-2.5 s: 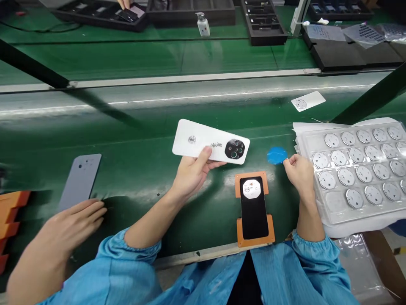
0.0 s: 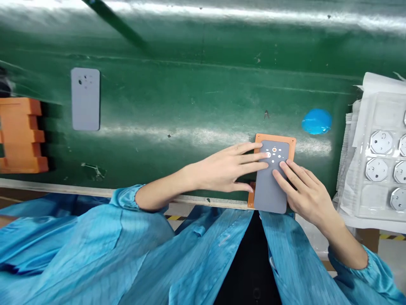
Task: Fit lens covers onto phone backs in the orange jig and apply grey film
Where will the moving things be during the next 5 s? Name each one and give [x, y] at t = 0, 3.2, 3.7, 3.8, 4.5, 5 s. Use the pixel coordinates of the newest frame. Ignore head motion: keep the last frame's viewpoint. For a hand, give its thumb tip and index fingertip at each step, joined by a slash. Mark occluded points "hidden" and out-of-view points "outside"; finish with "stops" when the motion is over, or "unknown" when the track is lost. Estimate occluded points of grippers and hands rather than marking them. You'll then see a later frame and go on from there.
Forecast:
grey phone back with white inner side: [271, 177] hidden hidden [340, 39] stops
round white lens cover: [381, 142] [381, 142] [381, 142] [381, 142] [380, 145] [349, 149]
left hand: [254, 188]/[269, 167] [268, 142]/[273, 139] unknown

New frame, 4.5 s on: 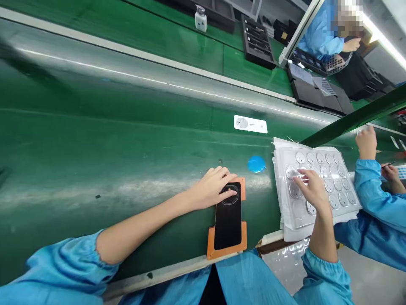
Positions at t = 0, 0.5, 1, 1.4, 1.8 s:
round white lens cover: [292, 173] [274, 179] [227, 193] stops
right hand: [295, 176]/[297, 171] [278, 185]/[277, 175] [232, 206]/[223, 202] [256, 165]/[265, 155] [249, 167]/[258, 158]

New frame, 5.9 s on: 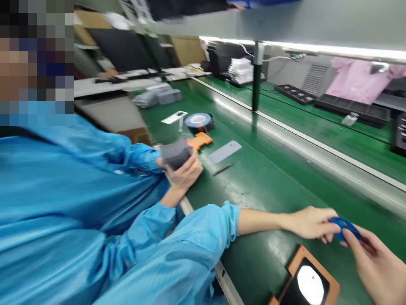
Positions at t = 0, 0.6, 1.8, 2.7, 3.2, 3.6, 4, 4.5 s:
round blue film: [344, 228] [335, 226] [341, 228] [340, 227] [339, 228] [343, 229] [338, 225] [341, 225]
left hand: [340, 230]/[332, 230] [338, 207]/[331, 237] [341, 221]/[332, 225] [339, 219]/[334, 227] [338, 219]/[333, 226] [346, 231]/[337, 235] [341, 218]/[340, 230] [342, 225]/[341, 230]
right hand: [343, 231]/[343, 227] [336, 229]/[334, 218] [345, 232]/[344, 226] [350, 230]/[346, 221] [348, 232]/[344, 228] [346, 234]/[350, 217] [329, 228]/[338, 209] [325, 228]/[338, 210]

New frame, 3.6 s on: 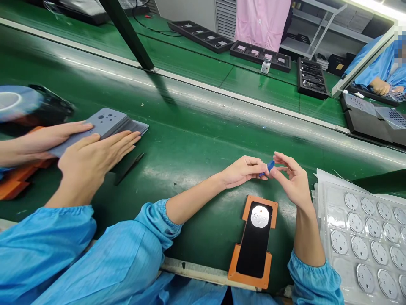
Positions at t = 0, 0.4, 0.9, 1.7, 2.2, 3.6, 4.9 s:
left hand: [268, 169]/[266, 175] [266, 160]/[268, 169] [266, 165]/[269, 169] stops
right hand: [271, 170]/[273, 156] [261, 172]/[264, 153] [258, 174]/[263, 155] [276, 168]/[273, 170] [278, 169]/[276, 170] stops

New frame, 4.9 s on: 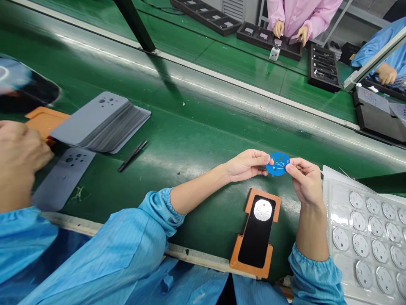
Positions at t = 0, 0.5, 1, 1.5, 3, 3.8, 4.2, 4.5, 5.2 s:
right hand: [286, 166]/[285, 166] [282, 164]/[282, 164] [284, 165]/[283, 166] [284, 164]/[283, 164] [285, 164]/[283, 164] [283, 162]/[282, 163] [284, 163]/[282, 164] [283, 163]/[282, 163] [271, 170]/[284, 145]

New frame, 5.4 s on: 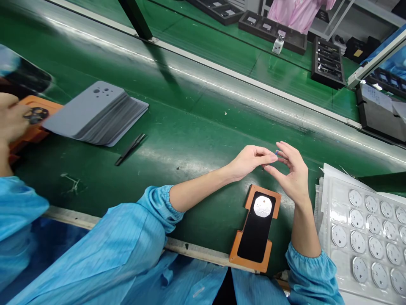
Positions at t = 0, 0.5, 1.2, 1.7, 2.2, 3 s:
round blue film: [277, 153] [277, 156] hidden hidden outside hidden
left hand: [279, 159]/[275, 163] [277, 155]/[276, 162] [270, 160]/[262, 157] unknown
right hand: [268, 168]/[277, 145] [270, 165]/[276, 147] outside unknown

